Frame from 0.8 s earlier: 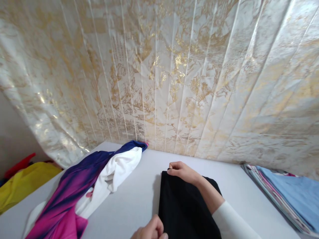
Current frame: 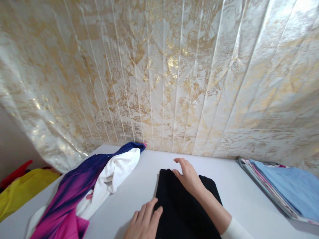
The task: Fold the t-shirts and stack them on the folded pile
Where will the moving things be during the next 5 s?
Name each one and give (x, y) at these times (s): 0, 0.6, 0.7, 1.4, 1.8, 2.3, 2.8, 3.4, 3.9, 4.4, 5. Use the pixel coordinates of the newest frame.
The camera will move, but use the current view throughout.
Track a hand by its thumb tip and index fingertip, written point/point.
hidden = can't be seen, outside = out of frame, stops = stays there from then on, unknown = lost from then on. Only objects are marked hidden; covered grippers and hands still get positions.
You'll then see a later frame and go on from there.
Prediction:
black t-shirt: (185, 206) (188, 209) (188, 207) (189, 214) (193, 216) (193, 217) (189, 210) (188, 208) stops
left hand: (154, 228)/(164, 207) (175, 200)/(177, 184) (175, 202)/(178, 186) outside/(185, 210) (166, 232)/(176, 210) (174, 228)/(183, 208) (182, 233)/(190, 211) (194, 194)/(196, 188) (205, 175)/(204, 176) (201, 177)/(203, 174) (199, 178)/(204, 177)
right hand: (176, 172)/(173, 164) (190, 236)/(184, 207) (193, 233)/(186, 207) (194, 230)/(190, 202) outside/(178, 219) outside/(181, 217) (183, 176)/(182, 179) (214, 179)/(213, 179) (213, 179)/(210, 174) (213, 183)/(210, 176) (217, 184)/(214, 179)

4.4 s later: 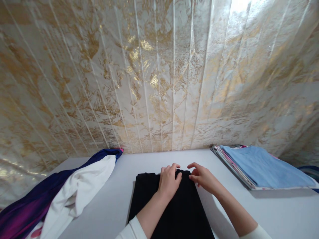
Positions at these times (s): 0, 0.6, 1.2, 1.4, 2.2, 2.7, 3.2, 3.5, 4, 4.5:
left hand: (179, 173)/(180, 169) (177, 174)/(181, 172) (138, 177)/(139, 179) (141, 175)/(141, 178) (142, 177)/(140, 178) (136, 174)/(134, 178) (139, 178)/(135, 183) (138, 180)/(139, 178) (136, 178)/(140, 174) (138, 183)/(146, 173)
right hand: (190, 176)/(187, 170) (193, 176)/(191, 172) (158, 222)/(149, 207) (142, 235)/(135, 222) outside/(128, 230) outside/(129, 231) outside/(128, 230) outside/(128, 231) outside/(136, 218) (187, 174)/(180, 171)

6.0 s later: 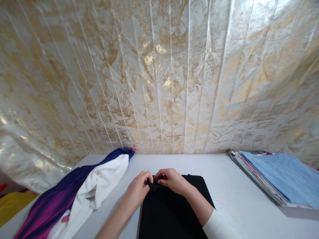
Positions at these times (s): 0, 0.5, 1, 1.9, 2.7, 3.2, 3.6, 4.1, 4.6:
black t-shirt: (175, 206) (176, 206) (177, 207) (178, 207) (177, 214) (176, 214) (176, 213) (175, 210) (177, 213)
left hand: (148, 187)/(151, 185) (154, 185)/(153, 184) (148, 181)/(151, 178) (164, 207)/(160, 188) (168, 196)/(162, 178) (167, 201)/(166, 184) (162, 187)/(163, 175) (156, 172)/(160, 171) (172, 202)/(170, 183)
right hand: (159, 182)/(154, 180) (161, 183)/(159, 185) (163, 180)/(161, 182) (159, 177)/(153, 177) (181, 196)/(182, 179) (184, 210)/(182, 188) (183, 210)/(180, 188) (182, 209)/(181, 188) (190, 203)/(189, 182)

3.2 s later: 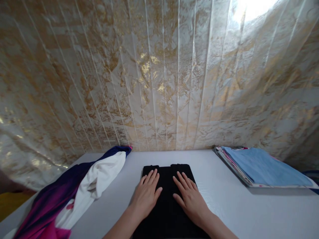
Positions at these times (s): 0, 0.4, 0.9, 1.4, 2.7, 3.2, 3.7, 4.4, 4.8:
left hand: (160, 188)/(160, 175) (157, 177)/(158, 167) (151, 165)/(155, 165) (165, 189)/(164, 174) (148, 224)/(152, 200) (148, 223)/(153, 198) outside/(164, 209) (162, 229)/(165, 215) (173, 228)/(181, 210)
right hand: (175, 195)/(173, 177) (174, 194)/(172, 178) (173, 194)/(172, 177) (179, 188)/(179, 172) outside/(153, 209) (167, 214)/(166, 192) (168, 213)/(167, 192) (192, 183)/(188, 173) (187, 171)/(186, 163)

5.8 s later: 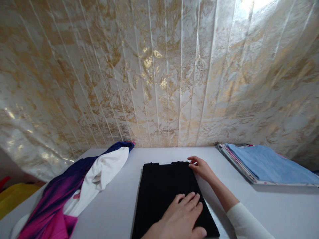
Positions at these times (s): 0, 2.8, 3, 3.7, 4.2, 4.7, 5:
black t-shirt: (169, 195) (168, 187) (168, 187) (168, 187) (169, 193) stops
right hand: (190, 165)/(187, 160) (146, 166)/(145, 161) (156, 171)/(151, 163) unknown

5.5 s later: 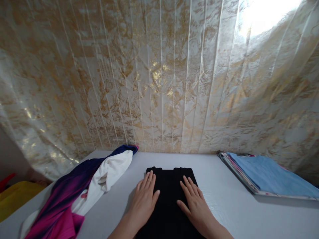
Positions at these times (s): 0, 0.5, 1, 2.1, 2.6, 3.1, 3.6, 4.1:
black t-shirt: (171, 200) (172, 199) (172, 202) (223, 183) (269, 169) (273, 172) (269, 172) (271, 169)
left hand: (156, 190)/(155, 175) (158, 183)/(156, 170) (143, 200)/(142, 203) (198, 179)/(201, 167) (253, 168)/(246, 158) (265, 176)/(252, 163) (268, 187)/(256, 172) (264, 206)/(265, 185)
right hand: (178, 199)/(180, 182) (180, 191)/(182, 177) (196, 192)/(197, 192) (236, 173)/(224, 164) (283, 162)/(277, 160) (294, 164)/(285, 163) (251, 156)/(247, 150) (235, 151)/(234, 149)

